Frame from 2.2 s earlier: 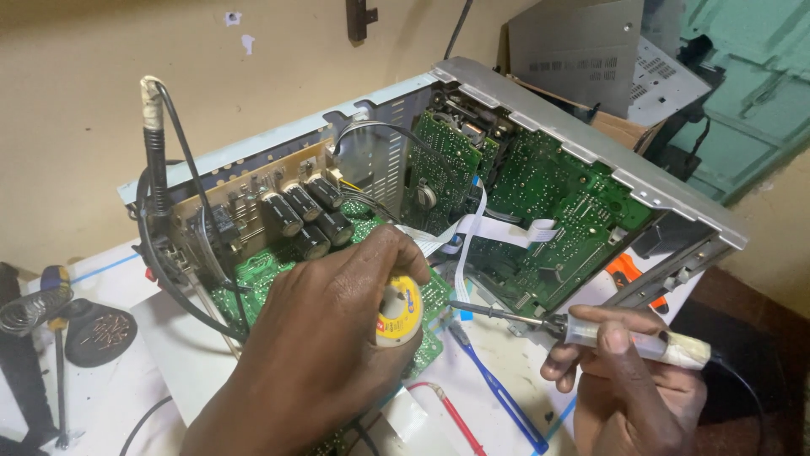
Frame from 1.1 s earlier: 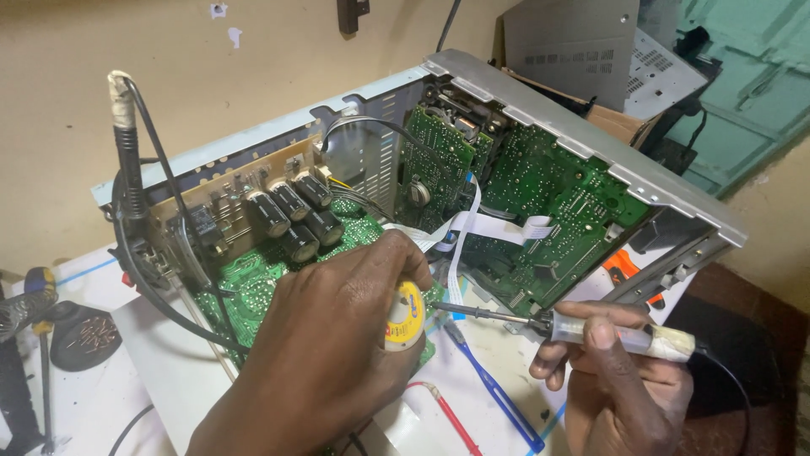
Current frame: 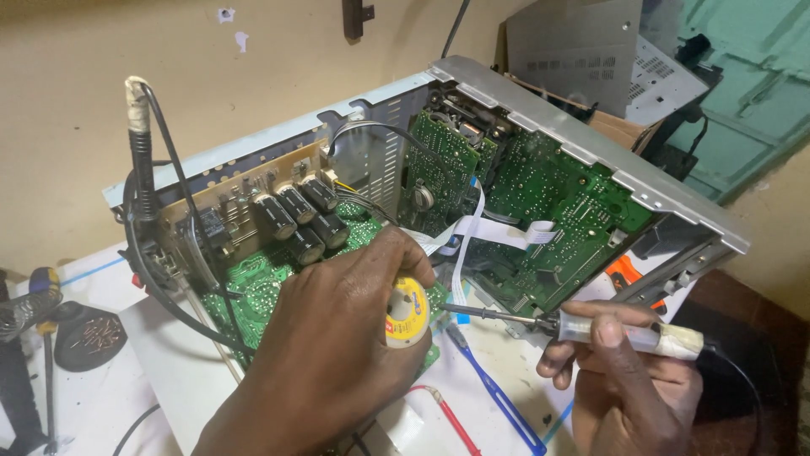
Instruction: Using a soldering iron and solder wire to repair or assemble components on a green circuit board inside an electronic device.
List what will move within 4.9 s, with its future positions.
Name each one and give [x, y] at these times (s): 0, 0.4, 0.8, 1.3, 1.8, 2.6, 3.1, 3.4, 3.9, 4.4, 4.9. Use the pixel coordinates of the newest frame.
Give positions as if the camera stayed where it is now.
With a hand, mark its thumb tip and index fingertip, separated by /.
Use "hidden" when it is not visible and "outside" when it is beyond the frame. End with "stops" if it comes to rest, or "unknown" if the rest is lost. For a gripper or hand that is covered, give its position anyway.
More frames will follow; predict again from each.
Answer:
soldering iron with clear taped handle: [575, 328] [573, 322] [575, 321] [581, 324] [576, 320] [575, 320] [586, 320] [579, 321] [576, 320] [597, 319] [627, 352]
yellow solder wire spool: [406, 313] [407, 315] [405, 309] [403, 305] [409, 313] [407, 308] [410, 309] [415, 315] [418, 317] [401, 302] [381, 309]
left hand: [415, 340]/[422, 288] [414, 344]/[420, 288] [421, 334]/[421, 287] [417, 328]/[421, 282] [418, 338]/[423, 289] [423, 328]/[424, 284] [423, 329]/[426, 281] [414, 339]/[429, 286] [408, 341]/[431, 287] [412, 330]/[419, 278] [386, 335]/[398, 285]
right hand: [608, 325]/[572, 312] [608, 318]/[581, 311] [610, 319]/[577, 310] [616, 317]/[582, 310] [612, 315]/[578, 310] [613, 317]/[583, 312] [623, 316]/[588, 310] [614, 316]/[581, 310] [612, 317]/[577, 307] [633, 319]/[600, 309] [627, 342]/[619, 325]

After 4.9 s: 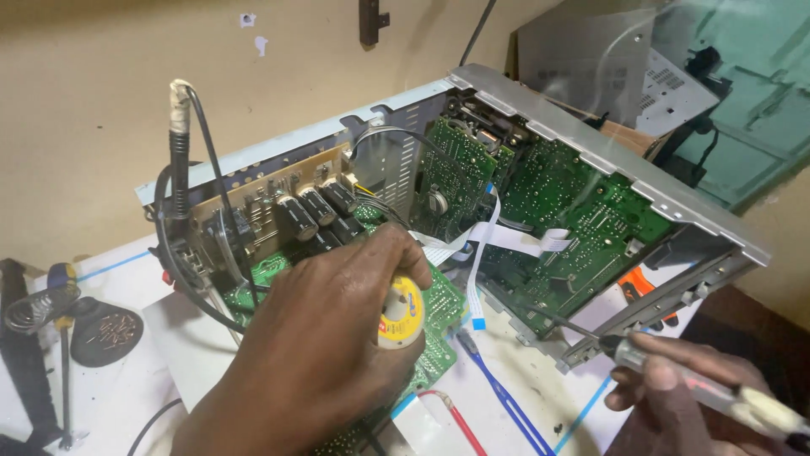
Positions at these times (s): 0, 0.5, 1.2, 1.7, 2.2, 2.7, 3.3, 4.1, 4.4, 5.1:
soldering iron with clear taped handle: [643, 362] [612, 330] [582, 316] [569, 313] [570, 316] [611, 309] [502, 281] [598, 272] [585, 301] [567, 299]
yellow solder wire spool: [400, 313] [407, 313] [397, 316] [400, 317] [401, 317] [387, 301] [384, 317] [372, 318] stops
left hand: [404, 339]/[418, 290] [407, 337]/[419, 289] [400, 342]/[417, 295] [401, 349]/[415, 293] [400, 349]/[416, 295] [407, 327]/[412, 280] [449, 332]/[426, 296] [413, 319]/[389, 328] [407, 325]/[400, 334] [415, 324]/[398, 333]
right hand: [644, 352]/[635, 335] [662, 326]/[615, 320] [622, 305]/[590, 302] [603, 298]/[569, 304] [606, 305]/[572, 303] [662, 314]/[633, 299] [448, 330]/[493, 301] [645, 279]/[602, 254] [610, 304]/[592, 295] [595, 304]/[575, 287]

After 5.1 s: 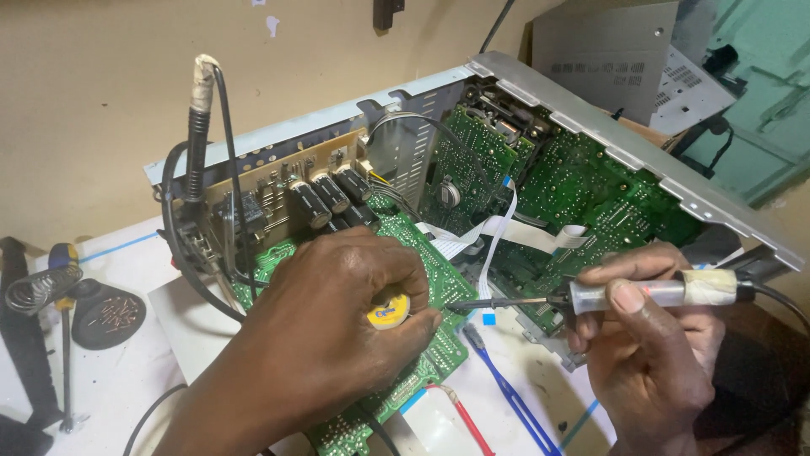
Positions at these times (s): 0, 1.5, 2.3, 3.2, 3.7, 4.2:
right hand: [623, 302]/[601, 284] [627, 301]/[605, 289] [635, 301]/[613, 287] [630, 300]/[602, 287] [627, 303]/[602, 288] [644, 302]/[624, 290]

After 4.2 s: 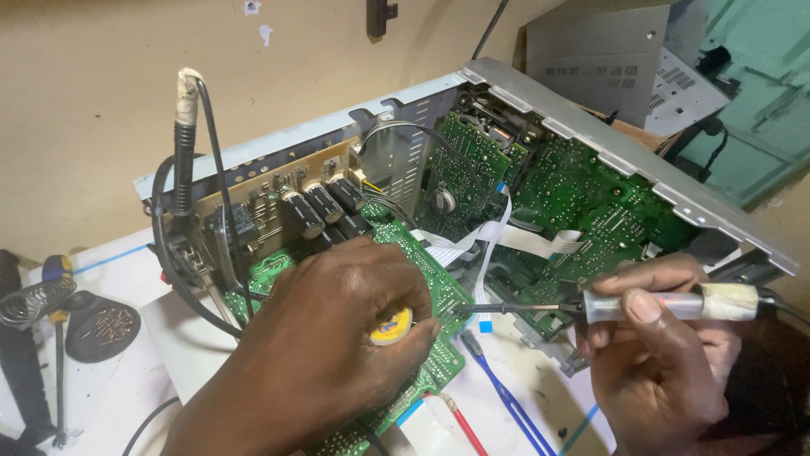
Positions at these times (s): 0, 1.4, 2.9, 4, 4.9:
yellow solder wire spool: [391, 327] [393, 329] [399, 333] [398, 330] [405, 335]

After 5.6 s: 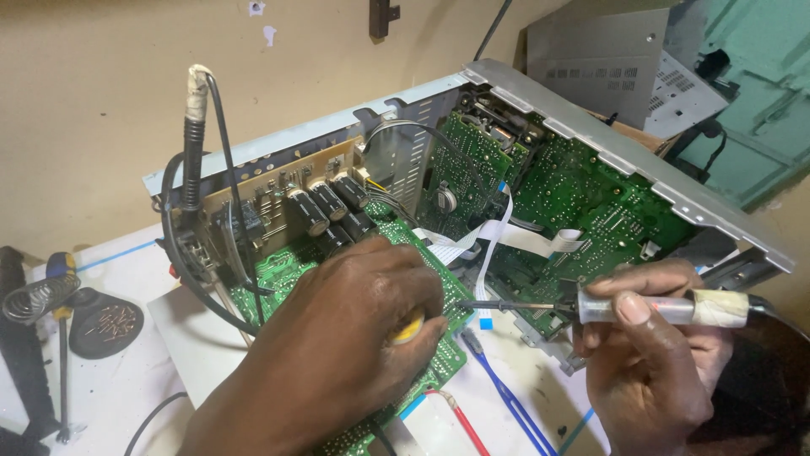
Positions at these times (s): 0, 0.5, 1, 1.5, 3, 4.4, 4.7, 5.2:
soldering iron with clear taped handle: [599, 307] [608, 308] [600, 305] [601, 307] [605, 307] [619, 307] [611, 306] [606, 305]
right hand: [630, 311]/[614, 295] [640, 310]/[620, 302] [632, 308]/[618, 297] [635, 311]/[621, 299] [637, 309]/[621, 299] [648, 311]/[631, 301] [642, 308]/[628, 301] [639, 309]/[620, 297]

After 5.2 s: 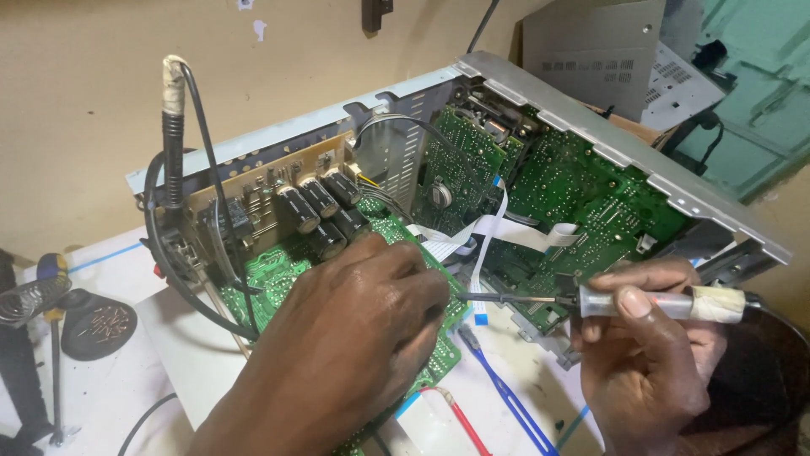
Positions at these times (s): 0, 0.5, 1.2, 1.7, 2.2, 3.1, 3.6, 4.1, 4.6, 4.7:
soldering iron with clear taped handle: [600, 301] [631, 315] [656, 378] [659, 360] [642, 366] [619, 374] [600, 379] [588, 381] stops
yellow solder wire spool: [402, 321] [397, 316] [372, 310] [358, 338] [360, 346] [349, 377] [343, 395] hidden hidden hidden
left hand: [432, 318]/[418, 321] [429, 306]/[426, 306] [405, 305]/[416, 301] [393, 327]/[402, 321] [394, 320]/[396, 314] [362, 389]/[355, 400] [376, 376]/[372, 376] [370, 382]/[370, 378] [372, 378]/[371, 376] [372, 375]/[370, 374]
right hand: [633, 305]/[614, 293] [663, 321]/[638, 301] [637, 378]/[635, 364] [658, 392]/[625, 337] unknown

